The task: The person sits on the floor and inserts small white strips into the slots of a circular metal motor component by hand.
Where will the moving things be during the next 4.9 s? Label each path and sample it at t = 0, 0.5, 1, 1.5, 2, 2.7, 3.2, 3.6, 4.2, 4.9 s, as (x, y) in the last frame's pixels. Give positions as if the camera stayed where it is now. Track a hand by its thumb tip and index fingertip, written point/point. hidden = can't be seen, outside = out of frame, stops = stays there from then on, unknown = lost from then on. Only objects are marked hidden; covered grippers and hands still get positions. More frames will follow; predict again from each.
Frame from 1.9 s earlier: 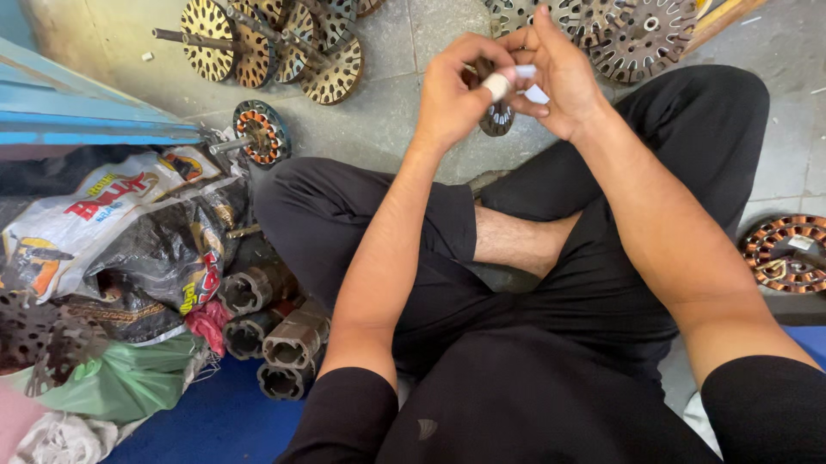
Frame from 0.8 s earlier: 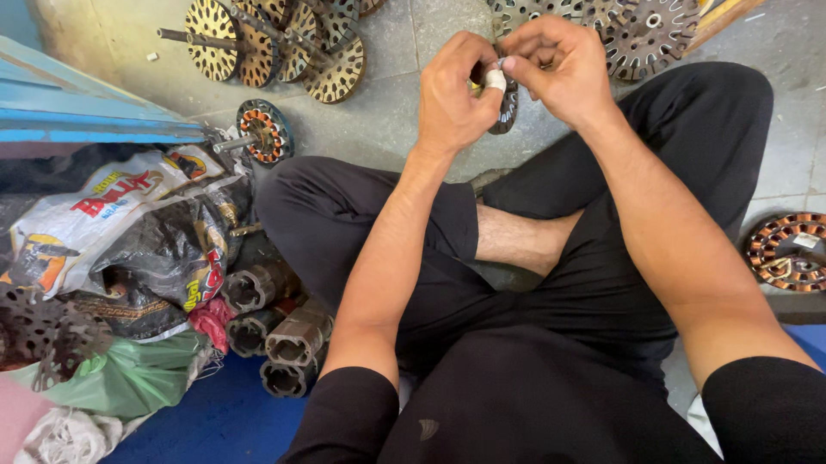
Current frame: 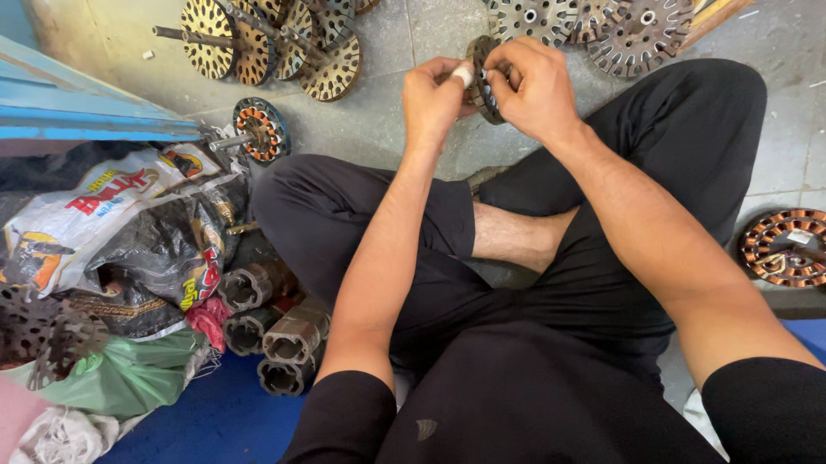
dark slotted metal stator with shaft: (488, 80) (487, 81) (488, 82) (488, 82) (487, 82) (525, 76) (529, 82) (526, 83) (522, 85) (495, 89)
left hand: (470, 65)/(471, 67) (468, 67)/(472, 65) (464, 89)/(470, 66) (462, 89)/(468, 65) (461, 82)/(466, 66) (513, 85)/(513, 57) (519, 79)/(523, 57) (514, 73)/(517, 55) (513, 70)/(511, 66) (465, 81)/(466, 73)
right hand: (493, 74)/(492, 65) (494, 81)/(495, 58) (495, 81)/(493, 72) (494, 81)/(491, 73) (492, 81)/(489, 71) (538, 74)/(539, 64) (553, 75)/(553, 70) (546, 74)/(549, 69) (538, 68)/(549, 69) (519, 49)/(511, 61)

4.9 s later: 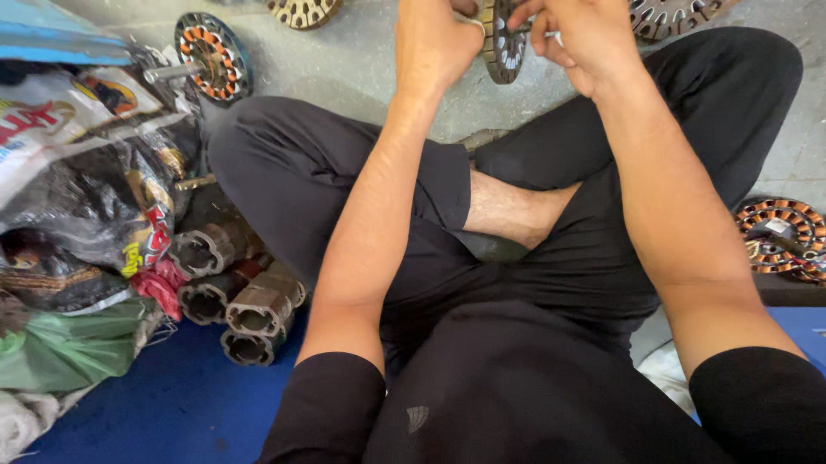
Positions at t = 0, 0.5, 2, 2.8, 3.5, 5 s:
dark slotted metal stator with shaft: (503, 36) (517, 39) (517, 39) (495, 16) (500, 17) (515, 35)
small white insulation strip: hidden (552, 42) (511, 1) (499, 20) (500, 20) hidden
left hand: (469, 22)/(471, 11) (535, 36)/(536, 27) (506, 6)/outside (475, 4)/(480, 1) (468, 15)/outside (532, 37)/(537, 25)
right hand: outside/(528, 2) outside (522, 3)/outside (509, 21)/(506, 10) (508, 24)/(511, 14) outside

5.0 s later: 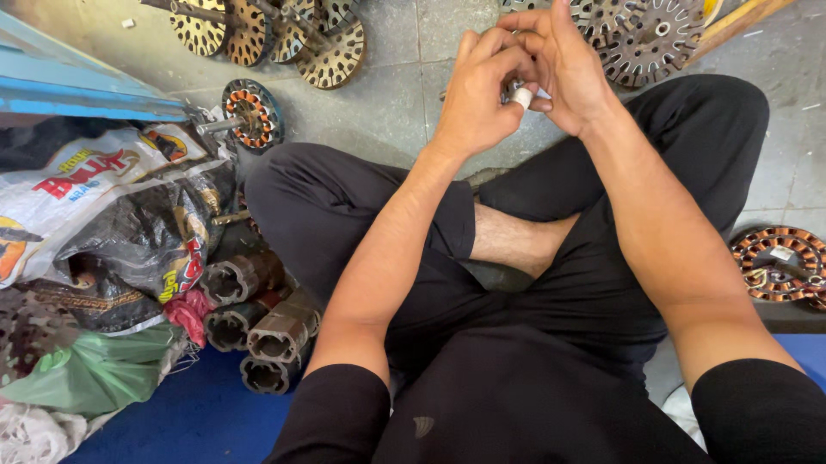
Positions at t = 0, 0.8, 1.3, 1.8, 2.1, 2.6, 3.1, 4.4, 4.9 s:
small white insulation strip: (541, 93) (522, 47) (514, 54) (505, 50) (494, 67) (498, 70) (494, 73) hidden hidden
left hand: (523, 88)/(525, 79) (511, 53)/(509, 43) (504, 63)/(501, 64) (476, 43)/(469, 31) (479, 59)/(474, 50) (479, 65)/(476, 54) (469, 80)/(474, 54) (466, 45)/(469, 35) (471, 39)/(472, 34)
right hand: outside/(504, 24) (528, 45)/(534, 39) (521, 56)/(522, 44) (510, 58)/(512, 41) (501, 64)/(503, 59) (503, 76)/(507, 57) (501, 73)/(499, 68) unknown

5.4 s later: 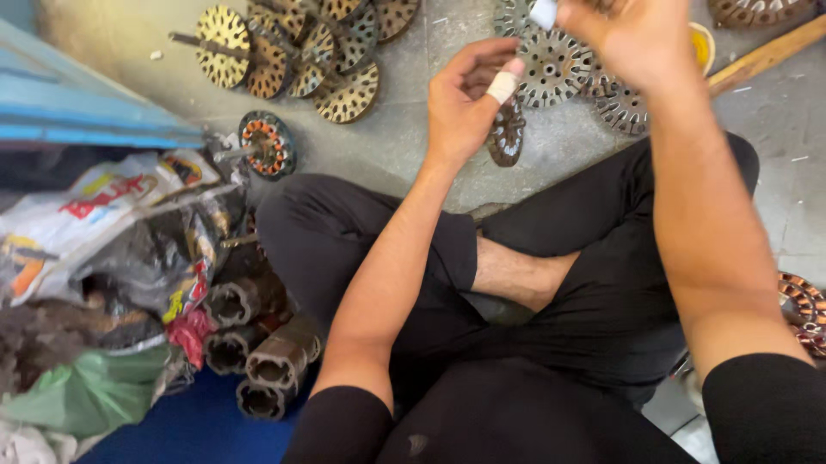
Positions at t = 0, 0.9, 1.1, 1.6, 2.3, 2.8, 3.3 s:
small white insulation strip: hidden (530, 75) (526, 75) (516, 90) (499, 109) stops
left hand: (515, 70)/(513, 46) (516, 84)/(519, 69) (514, 83)/(515, 70) (506, 98)/(506, 89) (482, 101)/(488, 103) (482, 103)/(482, 94) (474, 105)/(482, 92)

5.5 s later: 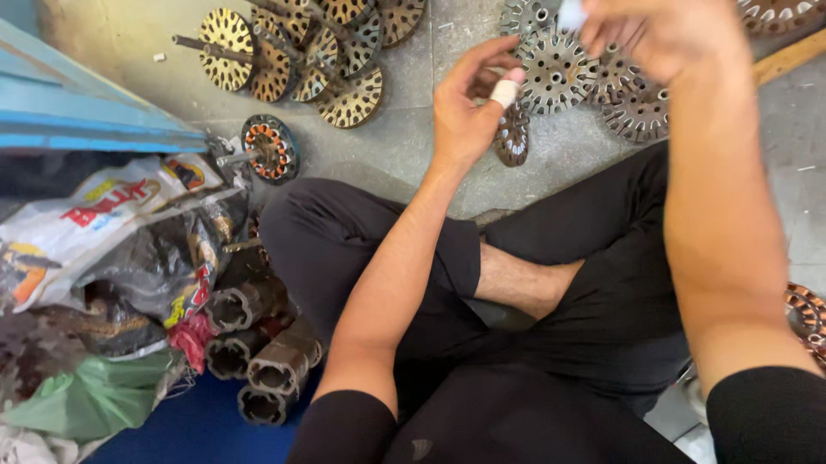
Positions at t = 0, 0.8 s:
left hand: (518, 77)/(513, 44) (526, 101)/(529, 87)

